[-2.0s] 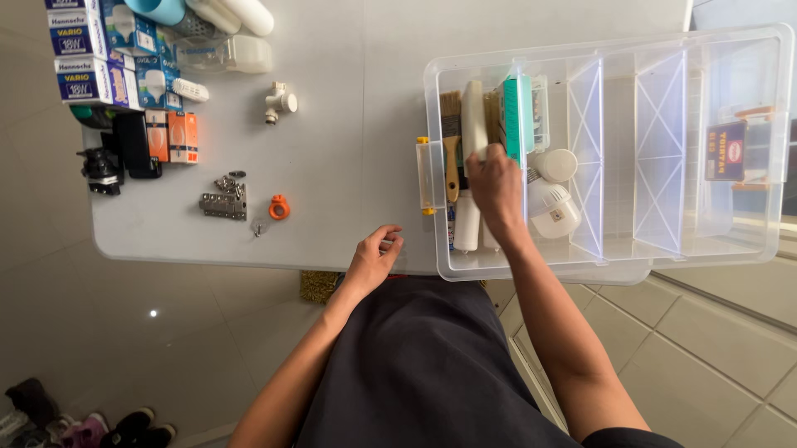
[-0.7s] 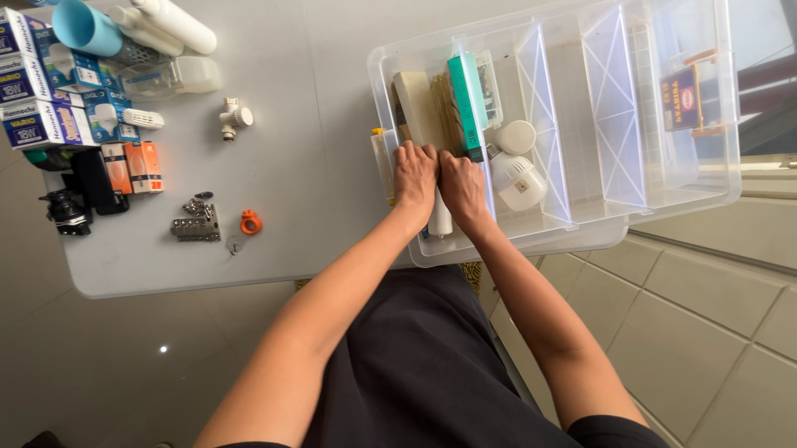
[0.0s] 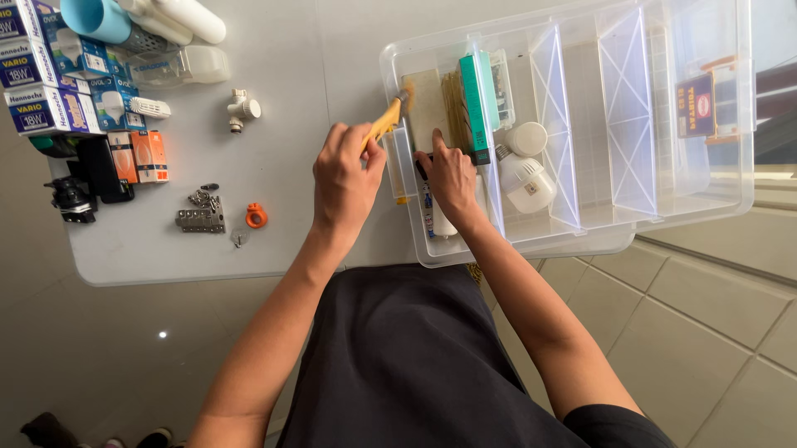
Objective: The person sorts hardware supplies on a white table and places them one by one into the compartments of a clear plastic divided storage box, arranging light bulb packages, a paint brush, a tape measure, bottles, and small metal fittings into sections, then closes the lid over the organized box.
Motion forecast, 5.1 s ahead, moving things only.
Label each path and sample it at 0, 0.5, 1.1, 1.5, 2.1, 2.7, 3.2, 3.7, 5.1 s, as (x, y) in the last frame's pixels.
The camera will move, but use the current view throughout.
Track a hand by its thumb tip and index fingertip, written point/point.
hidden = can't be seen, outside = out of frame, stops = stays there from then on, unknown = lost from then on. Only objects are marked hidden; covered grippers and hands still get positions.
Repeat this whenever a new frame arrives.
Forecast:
wooden-handled paint brush: (386, 121) (370, 143) (354, 148) (358, 148) (416, 171) (459, 191) (450, 194) (468, 197) (505, 164)
small black plastic block: hidden (421, 155) (426, 161) (422, 168) (430, 167) (439, 165) stops
left hand: (370, 142)/(367, 131) (344, 167)/(340, 155) (324, 166)/(322, 155) (331, 169)/(330, 159) (437, 242)/(420, 222) (426, 228)/(423, 220) (432, 225)/(429, 215) (438, 211)/(441, 202) (451, 201)/(458, 184)
right hand: (416, 154)/(439, 133) (419, 164)/(437, 126) (423, 168)/(435, 149) (421, 179)/(428, 162) (428, 194)/(429, 172) (483, 215)/(480, 195) (473, 214)/(470, 199) (489, 226)/(491, 208) (506, 209)/(518, 175)

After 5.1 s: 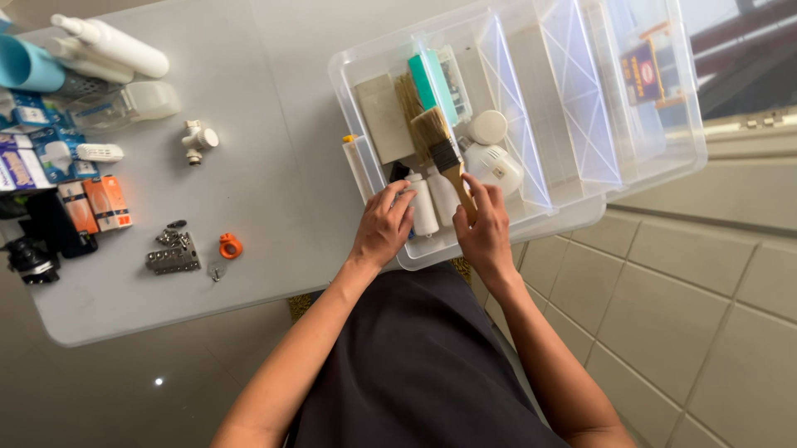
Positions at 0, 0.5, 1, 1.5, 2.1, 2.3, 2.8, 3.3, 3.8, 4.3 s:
wooden-handled paint brush: (450, 165) (427, 158) (435, 157) (436, 173) (441, 184) (423, 186) (404, 185) (413, 194) (422, 203) (422, 203)
left hand: (410, 209)/(413, 191) (434, 187)/(420, 163) (437, 176)/(428, 171) (440, 194)/(420, 178) (420, 208)/(406, 190) (403, 208)/(392, 190) (330, 244)/(323, 233) (258, 263)/(253, 257) (78, 298)/(41, 294) (69, 273)/(6, 269)
right hand: (462, 207)/(467, 173) (439, 204)/(438, 172) (440, 214)/(441, 189) (453, 202)/(455, 174) (452, 201)/(444, 172) (441, 201)/(432, 180) (410, 210)/(410, 187) (320, 236)/(312, 220) (188, 299)/(185, 286) (186, 307)/(190, 293)

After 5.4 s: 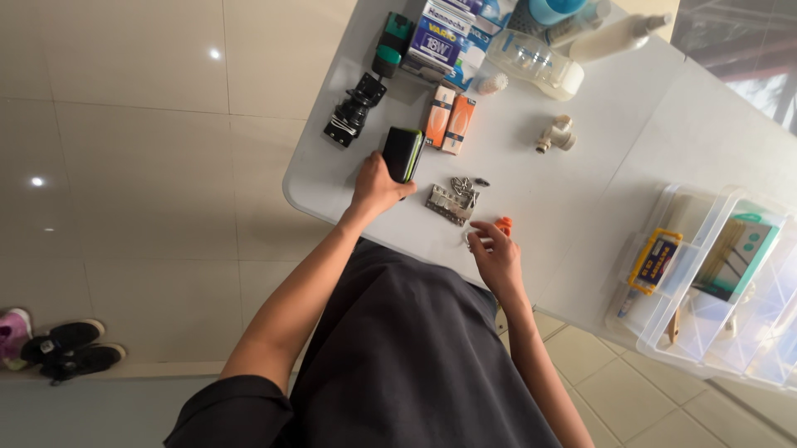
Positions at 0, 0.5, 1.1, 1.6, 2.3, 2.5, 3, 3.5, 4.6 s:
wooden-handled paint brush: (674, 324) (674, 324) (674, 324) (674, 324) (674, 324) (674, 324) (674, 324) (674, 324) (676, 305)
green power bank with suction cups: (415, 156) (464, 199) (615, 255) outside (759, 232) (783, 239) outside stops
black power bank: (398, 154) (435, 205) (563, 251) (596, 277) (629, 273) (663, 259) (764, 260) (727, 231) (732, 233)
left hand: (413, 184)/(383, 158) (456, 238)/(438, 210) (597, 293)/(580, 255) (636, 313)/(609, 291) (670, 306)/(634, 276) (704, 295)/(666, 262) (742, 297)/(746, 245) (665, 310)/(660, 277) (639, 316)/(635, 295)
right hand: (471, 237)/(472, 223) (453, 221)/(466, 194) (603, 272)/(601, 247) (772, 264)/(791, 254) (724, 248)/(758, 229) (739, 254)/(771, 239) (779, 272)/(780, 263) (737, 238)/(750, 237) (699, 315)/(705, 300)

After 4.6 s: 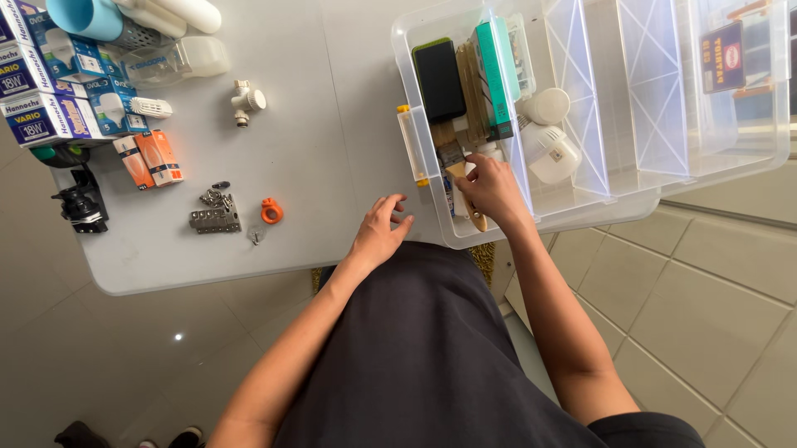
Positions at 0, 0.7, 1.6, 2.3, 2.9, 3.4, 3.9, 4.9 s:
wooden-handled paint brush: (460, 178) (472, 166) (421, 151) (373, 168) (378, 178) (375, 186) (371, 189) (410, 173)
small black plastic block: (447, 147) (447, 147) (447, 147) (444, 144) (451, 178) (457, 185) (461, 189) (486, 179)
left hand: (411, 218)/(404, 199) (411, 221)/(406, 204) (431, 153)/(433, 160) (383, 168)/(388, 174) (386, 178)/(390, 185) (383, 186)/(387, 193) (380, 188)/(383, 197) (420, 179)/(419, 178)
right hand: (458, 180)/(469, 158) (477, 182)/(485, 158) (460, 165)/(466, 147) (448, 147)/(451, 146) (456, 178)/(458, 161) (467, 192)/(476, 165) (470, 186)/(468, 177) (484, 189)/(496, 167)

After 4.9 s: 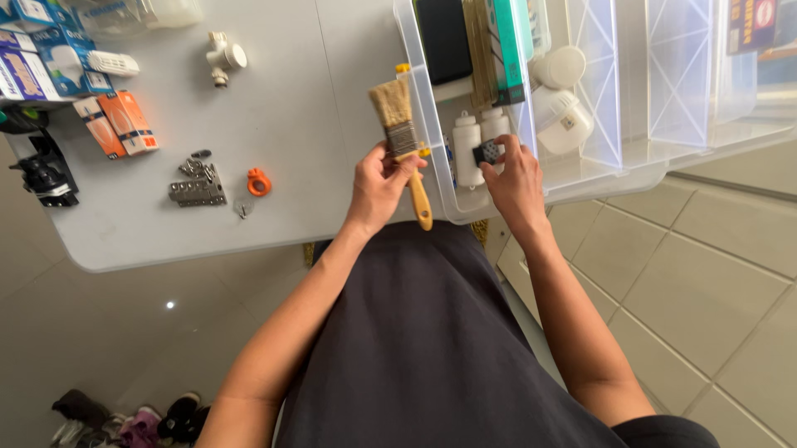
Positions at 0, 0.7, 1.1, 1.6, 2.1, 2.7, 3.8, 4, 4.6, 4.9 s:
wooden-handled paint brush: (405, 149) (479, 91) (448, 63) (438, 70) (427, 69) (427, 69) hidden hidden hidden hidden
small black plastic block: (487, 153) (467, 154) stops
orange hose fitting: (258, 182) (258, 182) (258, 182) (258, 182) (258, 182) (219, 191) (468, 189) (436, 188) (419, 191) (419, 191)
left hand: (415, 156)/(414, 154) (463, 129)/(451, 114) (453, 128)/(449, 120) (449, 124)/(450, 121) (410, 154)/(411, 149) (256, 201)/(228, 185) (268, 237)/(265, 215) (221, 242)/(212, 226) (203, 245)/(196, 235) (185, 236)/(174, 229)
right hand: (484, 166)/(498, 142) (479, 140)/(485, 127) (459, 110)/(463, 88) (451, 120)/(454, 96) (450, 142)/(451, 118) (328, 213)/(318, 191) (457, 196)/(484, 194) (439, 188)/(461, 173) (228, 265)/(231, 247) (241, 248)/(243, 231)

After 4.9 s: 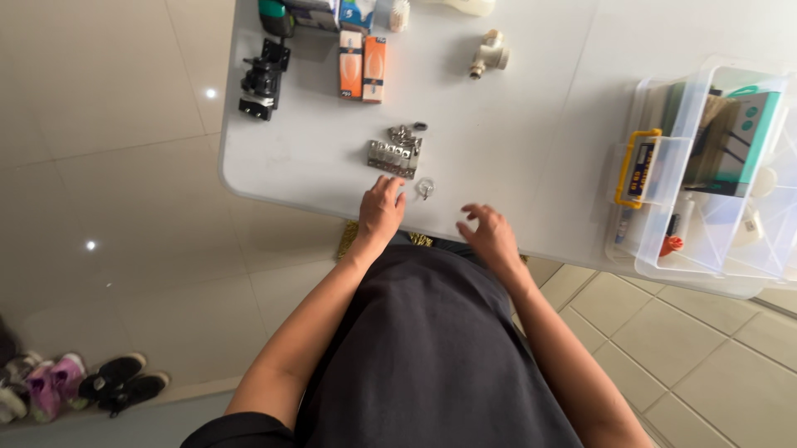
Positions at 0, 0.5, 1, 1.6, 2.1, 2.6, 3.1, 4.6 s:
Hannochs Vario 18W bulb box: (314, 12) (314, 12) (314, 12) (327, 12) (349, 124) (469, 154) (495, 148) (502, 132)
green and black tape measure: (275, 17) (275, 17) (275, 17) (275, 17) (275, 17) (275, 17) (275, 17) (477, 191)
left hand: (404, 194)/(401, 183) (378, 177)/(361, 163) (353, 53)/(313, 27) (345, 38)/(305, 6) (358, 156)/(319, 120) (464, 187)/(448, 128) (357, 78)/(332, 54) (482, 205)/(477, 170)
right hand: (459, 225)/(463, 210) (475, 200)/(480, 186) (463, 187)/(466, 176) (467, 178)/(469, 168) (430, 184)/(434, 156) (459, 187)/(497, 133) (478, 175)/(527, 126) (497, 192)/(525, 156)

